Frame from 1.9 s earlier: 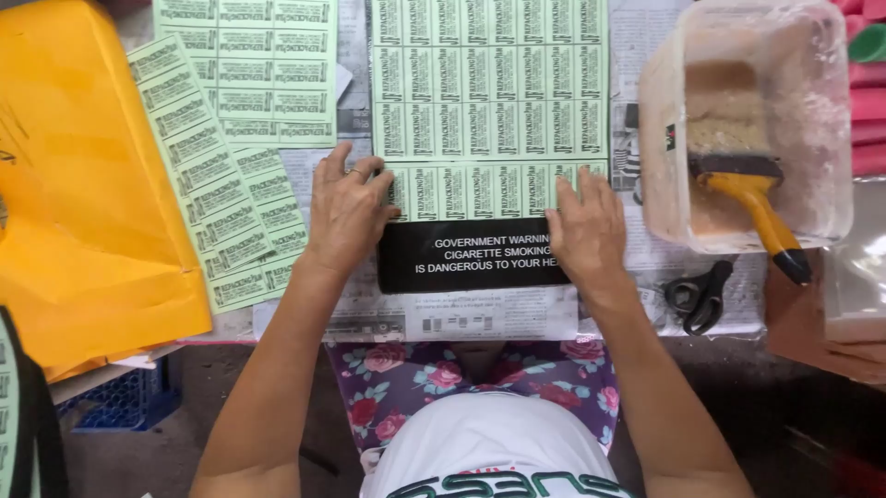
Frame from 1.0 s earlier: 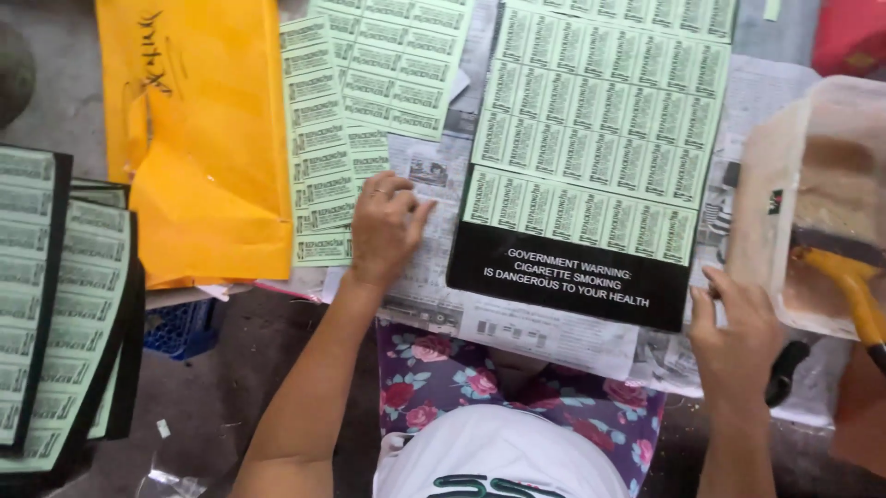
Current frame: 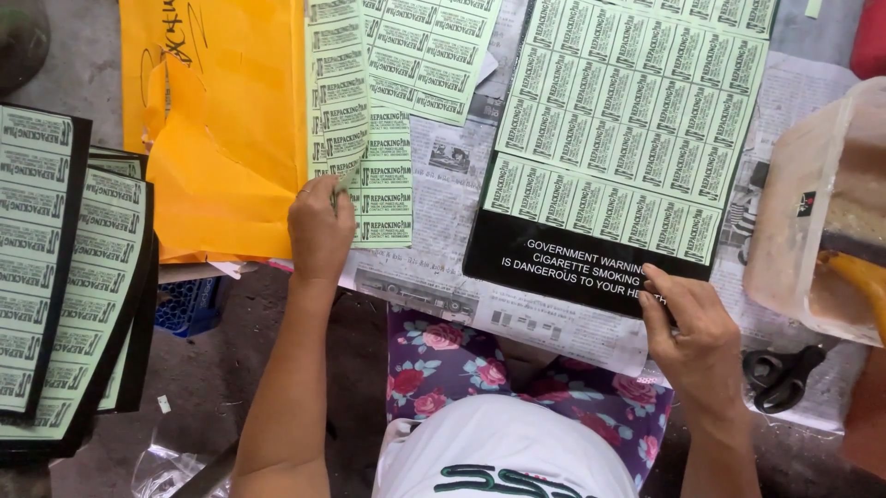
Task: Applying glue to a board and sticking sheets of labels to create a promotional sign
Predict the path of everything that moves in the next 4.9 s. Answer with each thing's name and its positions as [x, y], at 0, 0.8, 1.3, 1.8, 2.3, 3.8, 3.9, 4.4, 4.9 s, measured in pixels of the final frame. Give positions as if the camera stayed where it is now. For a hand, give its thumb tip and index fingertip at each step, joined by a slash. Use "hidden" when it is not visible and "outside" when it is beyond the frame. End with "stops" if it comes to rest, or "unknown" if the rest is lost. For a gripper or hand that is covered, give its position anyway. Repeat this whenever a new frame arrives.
narrow strip of green labels: [336, 90] [409, 134] [418, 169] [566, 280] [590, 263] stops
left hand: [342, 191]/[344, 185] [477, 227]/[467, 227] [411, 225]/[438, 234] [448, 256]/[444, 251] [477, 250]/[474, 251] [503, 242]/[509, 234] [501, 244]/[509, 234] [499, 243]/[507, 231] [489, 239]/[498, 226]
right hand: [642, 298]/[648, 267] [484, 215]/[485, 164] [506, 211]/[509, 182] [683, 329]/[679, 314] [702, 298]/[712, 275] [655, 292]/[665, 278] [654, 293]/[665, 277] [655, 290]/[664, 277] [642, 286]/[647, 271]

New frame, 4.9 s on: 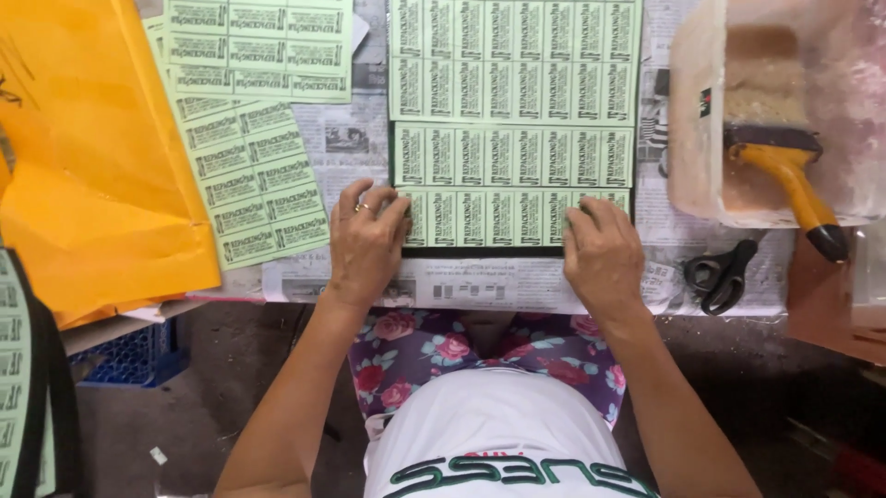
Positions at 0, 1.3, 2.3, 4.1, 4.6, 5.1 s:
narrow strip of green labels: [507, 219] [508, 212] [579, 211] hidden hidden hidden
dark board covered with green labels: [512, 91] [506, 75] [541, 46] hidden hidden outside
left hand: [403, 218]/[407, 203] [376, 163]/[418, 168] [440, 76]/[459, 81] unknown
right hand: [567, 227]/[568, 211] [477, 214]/[485, 173] [523, 220]/[524, 187] [694, 245]/[704, 198] [829, 229]/[876, 207] [770, 196]/[795, 183]

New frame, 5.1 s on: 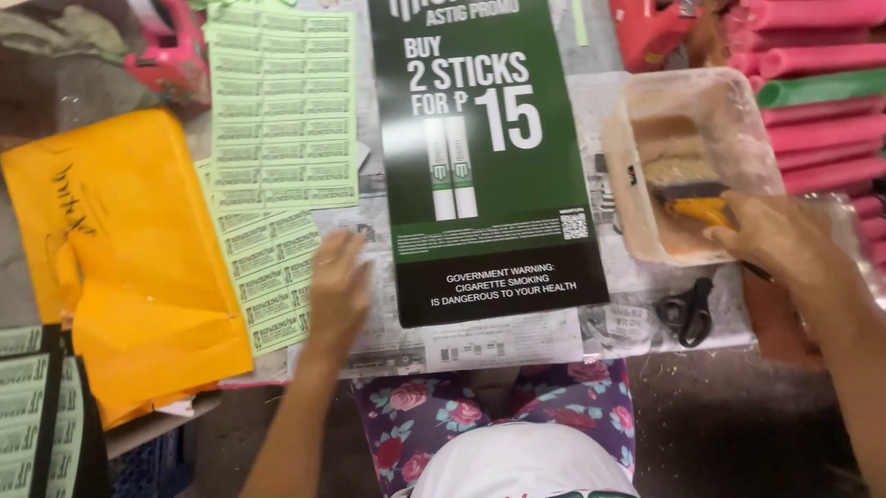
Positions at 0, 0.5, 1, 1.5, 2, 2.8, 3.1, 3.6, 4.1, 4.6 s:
glue brush with yellow handle: [700, 208] [766, 142] [731, 156] [719, 156] [852, 95] [471, 53] [470, 48] [427, 14] [405, 28] outside
left hand: [359, 263]/[356, 235] [406, 220]/[382, 190] [393, 217]/[388, 190] [399, 220]/[393, 192] [401, 222]/[395, 191] [399, 224]/[404, 189] [414, 224]/[407, 194] stops
right hand: [715, 236]/[732, 224] [812, 178]/[793, 159] [769, 180]/[769, 183] [758, 178]/[745, 178] outside/[876, 113] [521, 69]/[524, 74] [496, 85]/[496, 68] [446, 39]/[449, 40] [426, 58]/[419, 57] [441, 22]/[437, 16]

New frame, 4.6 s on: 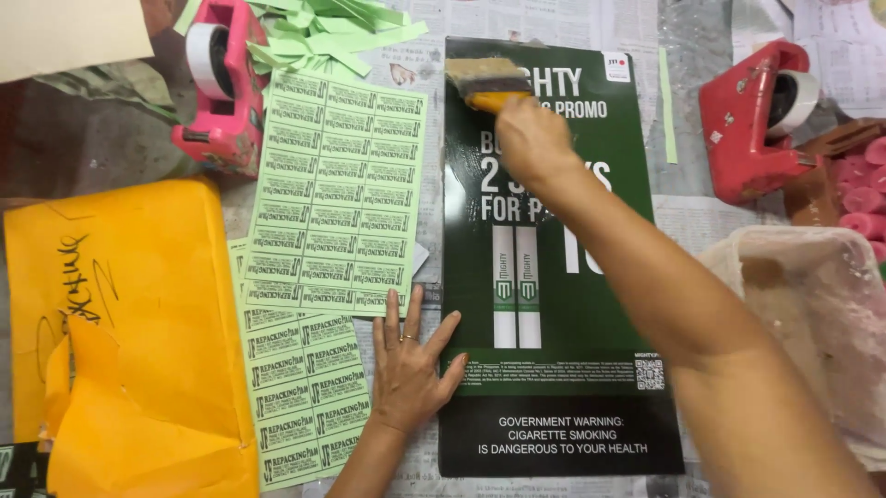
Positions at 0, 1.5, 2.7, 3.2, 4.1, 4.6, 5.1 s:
glue brush with yellow handle: [496, 97] [601, 141] [586, 372] [555, 383] [586, 314] [577, 436] [531, 422]
left hand: [465, 357]/[459, 313] [463, 355]/[457, 310] [463, 353]/[453, 316] [455, 418]/[451, 398] outside/[464, 463] outside/[460, 469] outside/[451, 485]
right hand: [524, 126]/[518, 116] [656, 187]/[622, 148] [630, 425]/[608, 370] [579, 418]/[579, 378] [611, 349]/[616, 332] [617, 471]/[606, 432] [577, 444]/[558, 411]

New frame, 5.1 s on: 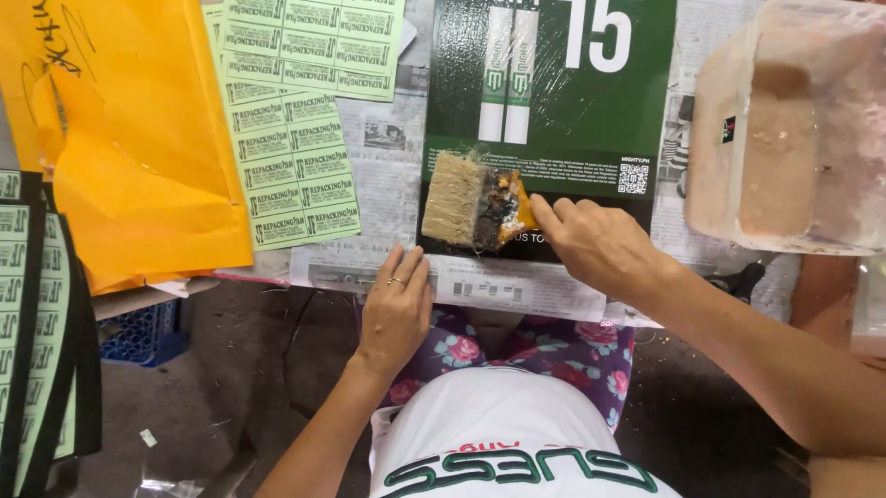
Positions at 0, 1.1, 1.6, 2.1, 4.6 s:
glue brush with yellow handle: [509, 210] [506, 225] [640, 197] [625, 261] [799, 177]
large sheet of green labels: [313, 35] [313, 35] [313, 35] [313, 35] outside
left hand: [428, 285]/[429, 261] [426, 288]/[428, 257] [437, 293]/[435, 257] [438, 286]/[436, 253] [344, 42]/[365, 19]
right hand: [551, 231]/[537, 199] [551, 248]/[540, 217] [648, 241]/[669, 218] [637, 309]/[665, 273] [745, 231]/[742, 188]

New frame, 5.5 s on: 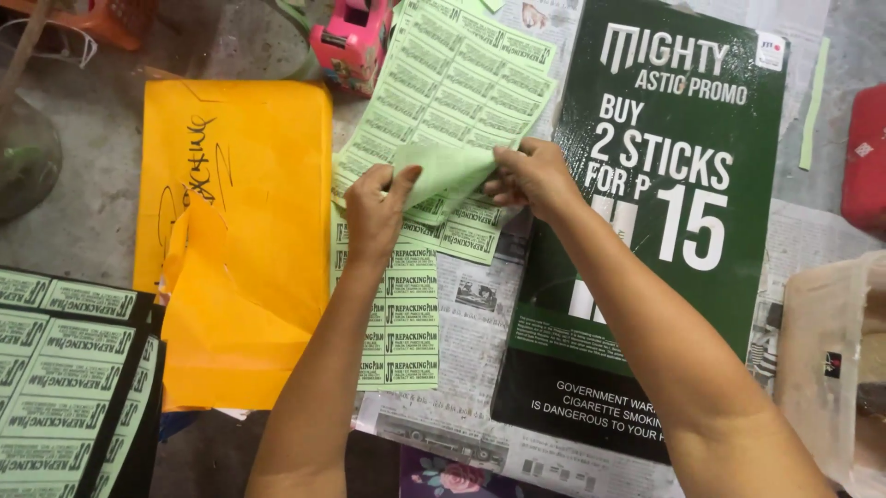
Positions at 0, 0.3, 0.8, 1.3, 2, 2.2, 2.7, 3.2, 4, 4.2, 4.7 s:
large sheet of green labels: [450, 118] [457, 104] [523, 328] [791, 10] [685, 75] [675, 82] stops
left hand: [423, 169]/[407, 189] [372, 140]/[375, 143] [498, 482]/[498, 407] [623, 20]/[661, 13] [568, 83]/[591, 86] [558, 87]/[581, 86] [649, 101]/[632, 36] [645, 108]/[628, 41] [606, 93]/[606, 41] [567, 96]/[567, 44] [472, 237]/[467, 221]
right hand: [495, 145]/[506, 147] [511, 139]/[524, 148] [557, 234]/[523, 189] outside [772, 131]/[785, 103] [775, 132]/[784, 108] [688, 79]/[722, 45] [683, 83]/[719, 48] [685, 85]/[722, 48] [694, 101]/[731, 62] [672, 256]/[665, 200]

